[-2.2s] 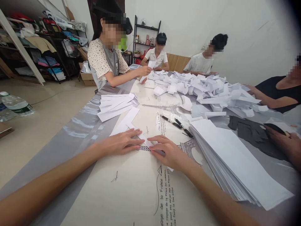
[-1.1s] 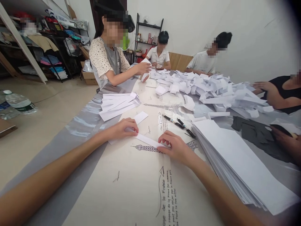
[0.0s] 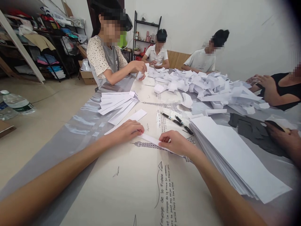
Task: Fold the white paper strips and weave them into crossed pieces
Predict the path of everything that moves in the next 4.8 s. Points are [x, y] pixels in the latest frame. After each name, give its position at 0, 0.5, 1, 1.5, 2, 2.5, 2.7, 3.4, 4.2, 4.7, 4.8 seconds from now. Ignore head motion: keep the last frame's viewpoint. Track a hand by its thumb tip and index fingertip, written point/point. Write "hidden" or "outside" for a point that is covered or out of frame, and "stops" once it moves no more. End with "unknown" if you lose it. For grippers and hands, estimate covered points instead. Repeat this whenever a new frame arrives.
narrow folded white paper strip: [151, 139] [153, 141] [154, 140] [155, 139] [155, 137] [155, 137] [153, 136] [149, 134] [148, 134] stops
left hand: [142, 131]/[141, 135] [140, 137]/[144, 140] [151, 163]/[153, 142] [149, 154]/[153, 140] [153, 149]/[151, 138] [154, 154]/[158, 141] [155, 155]/[159, 141] [147, 145]/[150, 133] [144, 125]/[141, 127] stops
right hand: [160, 144]/[161, 148] [160, 144]/[161, 148] [159, 144]/[161, 146] [167, 147]/[170, 148] [173, 155]/[174, 151] [176, 157]/[175, 151] [177, 154]/[163, 147] [161, 144]/[149, 136] [159, 142]/[148, 136] stops

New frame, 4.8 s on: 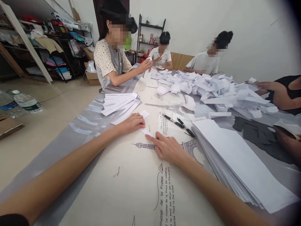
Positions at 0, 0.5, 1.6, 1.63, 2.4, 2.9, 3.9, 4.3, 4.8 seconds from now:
narrow folded white paper strip: [149, 134] [147, 131] [147, 133] [146, 132] [145, 132] [147, 134] [147, 135] [148, 142] [147, 135]
left hand: [147, 125]/[143, 129] [144, 125]/[143, 128] [138, 139]/[142, 125] [138, 139]/[141, 125] [135, 137]/[139, 126] [136, 140]/[144, 135] [132, 135]/[138, 136] [135, 140]/[140, 142] [126, 128]/[126, 129]
right hand: [159, 144]/[148, 136] [158, 145]/[144, 137] [158, 145]/[143, 138] [158, 145]/[143, 138] [157, 144]/[144, 138] [159, 147]/[152, 146] [165, 139]/[158, 140] [162, 145]/[158, 148] [167, 140]/[162, 143]

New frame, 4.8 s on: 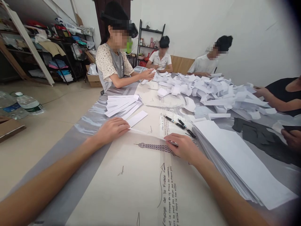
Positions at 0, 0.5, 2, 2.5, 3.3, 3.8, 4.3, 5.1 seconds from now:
narrow folded white paper strip: [150, 136] [162, 136] [154, 142] [154, 142] [153, 142] [152, 142] [152, 142] [152, 137]
wider flat white paper strip: [133, 121] [148, 137] [146, 146] [147, 145] [147, 146] hidden hidden hidden
left hand: [130, 128]/[130, 129] [140, 143]/[147, 136] [148, 153]/[148, 140] [147, 153]/[148, 137] [147, 152]/[149, 137] [147, 151]/[151, 139] [150, 161]/[147, 162] [150, 158]/[148, 159]
right hand: [169, 140]/[164, 143] [164, 141]/[163, 143] [147, 137]/[145, 122] [148, 135]/[146, 123] [147, 133]/[146, 123] [146, 133]/[146, 123] [146, 133]/[146, 122] [158, 158]/[157, 160]

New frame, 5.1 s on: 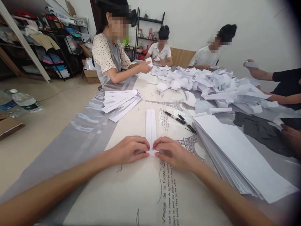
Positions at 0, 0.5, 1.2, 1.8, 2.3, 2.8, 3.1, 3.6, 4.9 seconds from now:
left hand: [148, 154]/[146, 156] [147, 154]/[145, 157] [146, 150]/[142, 156] [147, 151]/[154, 150] [148, 151]/[156, 146] [144, 149]/[153, 144] [143, 154]/[152, 153] [142, 150]/[148, 150] [143, 147]/[148, 149]
right hand: [156, 154]/[155, 156] [157, 154]/[155, 156] [157, 151]/[161, 156] [159, 148]/[163, 156] [160, 161]/[151, 154] [162, 168]/[151, 155] [163, 163]/[151, 154] [157, 151]/[153, 151] [157, 149]/[155, 152]

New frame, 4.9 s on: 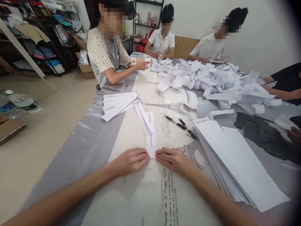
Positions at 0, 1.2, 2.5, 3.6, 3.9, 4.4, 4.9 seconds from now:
narrow folded white paper strip: [151, 138] [151, 138] [155, 126] [126, 115] [136, 123] [129, 114] [128, 111]
left hand: [146, 159]/[150, 160] [146, 149]/[148, 134] [148, 150]/[143, 155] [119, 122]/[116, 125] [131, 144]/[125, 152] [121, 127]/[119, 124] [127, 127]/[126, 120]
right hand: [159, 160]/[157, 161] [153, 140]/[151, 130] [154, 154]/[158, 139] [165, 134]/[163, 130] [161, 139]/[158, 136] [160, 140]/[155, 139] [206, 144]/[207, 137]

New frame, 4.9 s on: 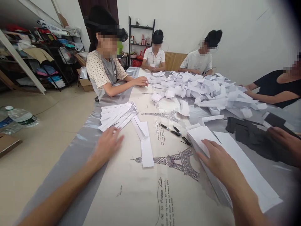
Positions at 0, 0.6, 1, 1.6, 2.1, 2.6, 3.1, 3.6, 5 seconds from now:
wider flat white paper strip: [146, 146] [128, 143] [126, 141] [133, 155] [134, 158] [131, 166] stops
wide white paper sheet: [214, 154] [214, 152] [214, 153] [159, 155] [157, 162] [157, 153] [137, 142] [151, 153] [149, 166]
folded white strip with bent end: [139, 127] [123, 124] hidden hidden hidden hidden hidden hidden hidden
left hand: [123, 136]/[122, 130] [128, 146]/[130, 136] [127, 142]/[122, 129] [140, 159]/[144, 155] [148, 159]/[151, 147] [147, 149]/[146, 144] [139, 132]/[142, 133] [140, 145]/[138, 132] [148, 163]/[146, 143]
right hand: [199, 149]/[200, 142] [203, 150]/[200, 149] [210, 147]/[208, 146] [162, 134]/[164, 136] [154, 148]/[155, 138] [157, 145]/[156, 145] [146, 162]/[146, 144] [157, 156]/[157, 155] [147, 154]/[141, 144]

